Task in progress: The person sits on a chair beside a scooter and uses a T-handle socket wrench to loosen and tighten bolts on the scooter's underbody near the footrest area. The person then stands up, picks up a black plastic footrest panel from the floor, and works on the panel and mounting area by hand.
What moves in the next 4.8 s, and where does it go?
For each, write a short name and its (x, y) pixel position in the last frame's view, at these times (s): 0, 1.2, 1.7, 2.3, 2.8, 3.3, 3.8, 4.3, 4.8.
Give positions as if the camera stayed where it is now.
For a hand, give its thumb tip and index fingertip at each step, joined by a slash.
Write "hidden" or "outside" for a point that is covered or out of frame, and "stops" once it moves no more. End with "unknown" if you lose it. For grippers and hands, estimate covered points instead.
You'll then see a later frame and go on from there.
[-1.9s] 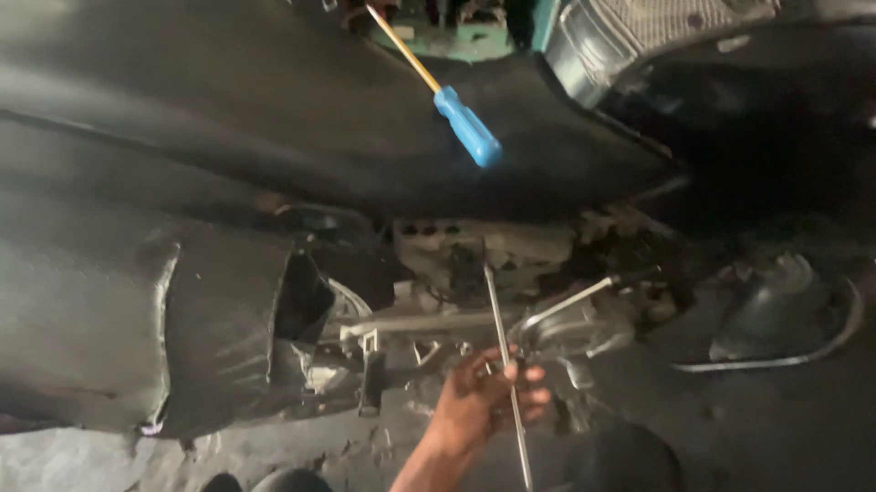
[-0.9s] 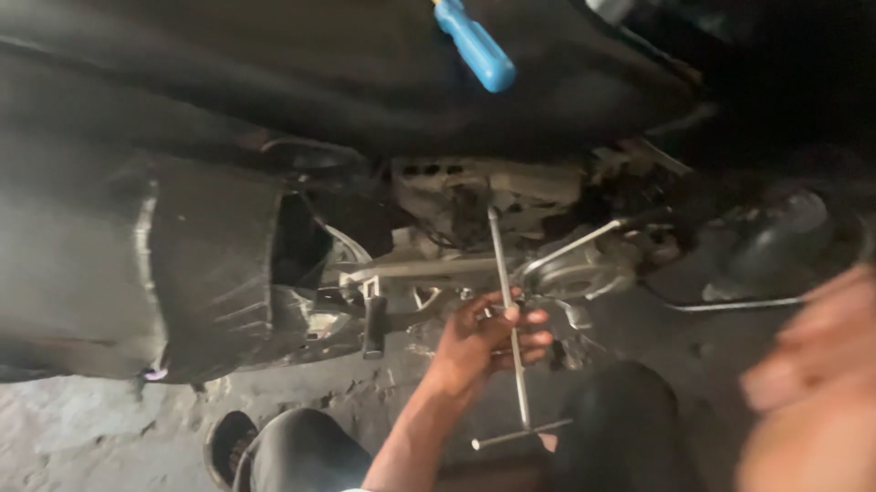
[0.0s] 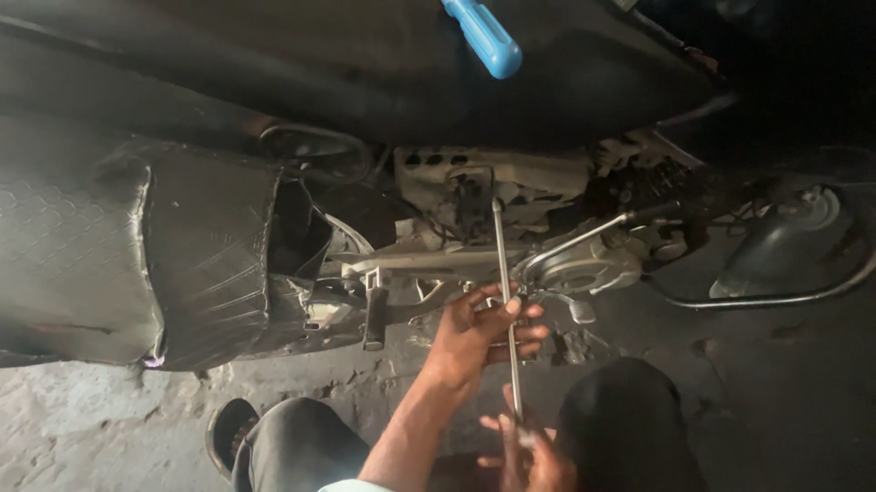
metal T-handle socket wrench: (509, 314) (511, 297) (510, 299) (502, 285) (498, 288) (508, 299) (506, 298) (509, 293) (505, 287)
left hand: (514, 301)/(515, 287) (516, 297)/(522, 285) (514, 294)/(518, 283) (507, 283)/(514, 272) (500, 292)/(508, 276) (508, 294)/(518, 285) (511, 290)/(519, 296) stops

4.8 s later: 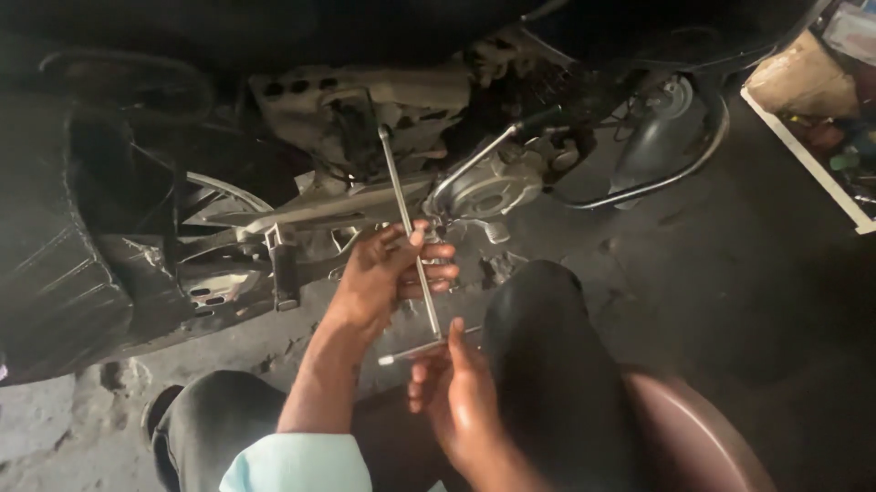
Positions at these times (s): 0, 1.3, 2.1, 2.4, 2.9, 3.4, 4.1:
metal T-handle socket wrench: (411, 235) (412, 227) (401, 240) (399, 236) (400, 235) (395, 249) (360, 221)
left hand: (419, 232)/(427, 228) (417, 227)/(422, 222) (401, 227)/(417, 225) (393, 237)/(418, 226) (405, 235)/(417, 219) (391, 234)/(382, 212) (363, 213)/(367, 198)
right hand: (453, 327)/(425, 349) (409, 359)/(407, 340) (403, 311)/(415, 258) (399, 306)/(408, 268) (416, 287)/(401, 267) (408, 313)/(405, 284) (364, 297)/(373, 250)

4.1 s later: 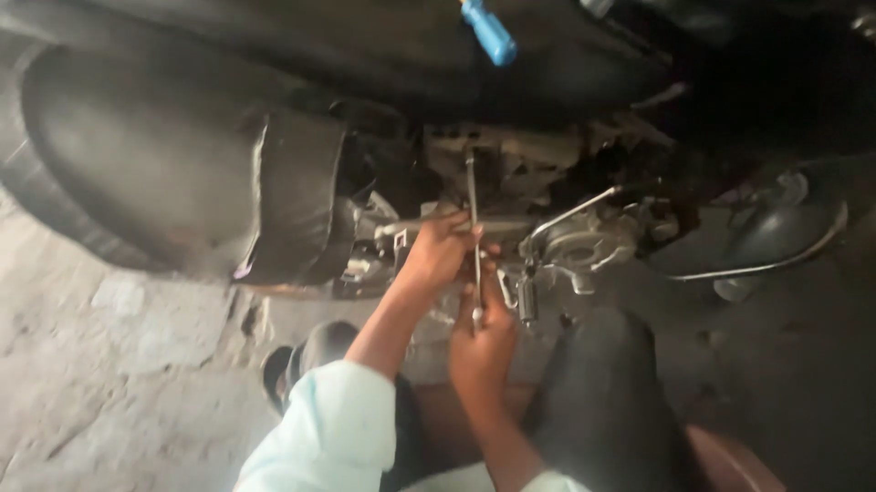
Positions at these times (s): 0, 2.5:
left hand: (477, 228)/(480, 218) (472, 254)/(489, 247)
right hand: (468, 285)/(481, 253) (488, 302)/(474, 318)

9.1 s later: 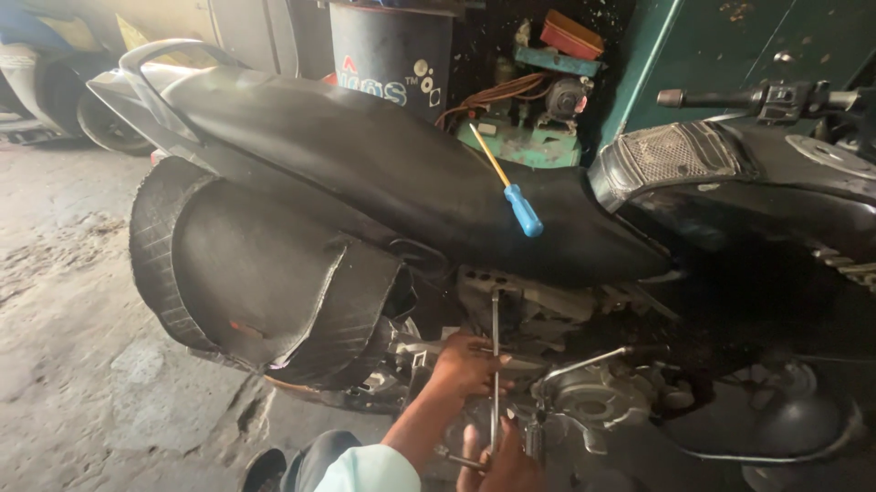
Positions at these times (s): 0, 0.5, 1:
metal T-handle socket wrench: (495, 376) (490, 374) (483, 347)
left hand: (504, 357)/(492, 348) (516, 387)/(497, 366) (452, 463)/(453, 459)
right hand: (484, 453)/(503, 445) (452, 393)/(485, 391) (436, 415)/(450, 401)

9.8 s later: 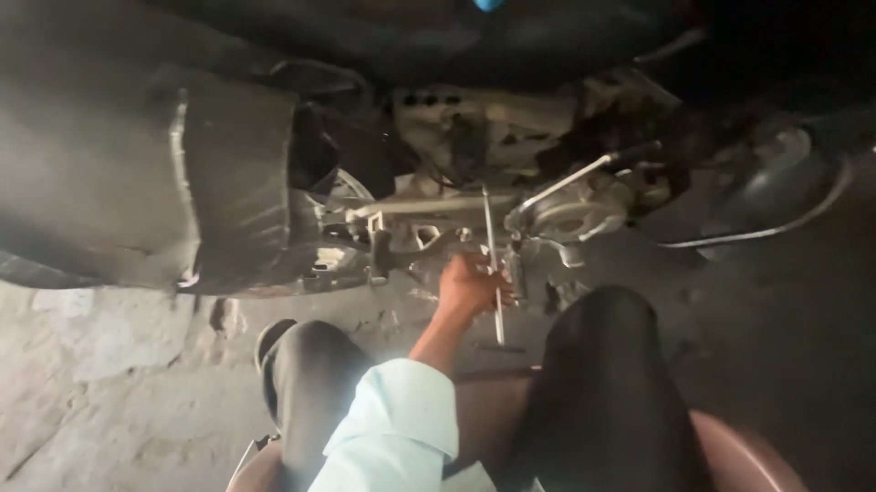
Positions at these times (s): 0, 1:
right hand: (828, 132)/(816, 107) (536, 351)/(520, 363)

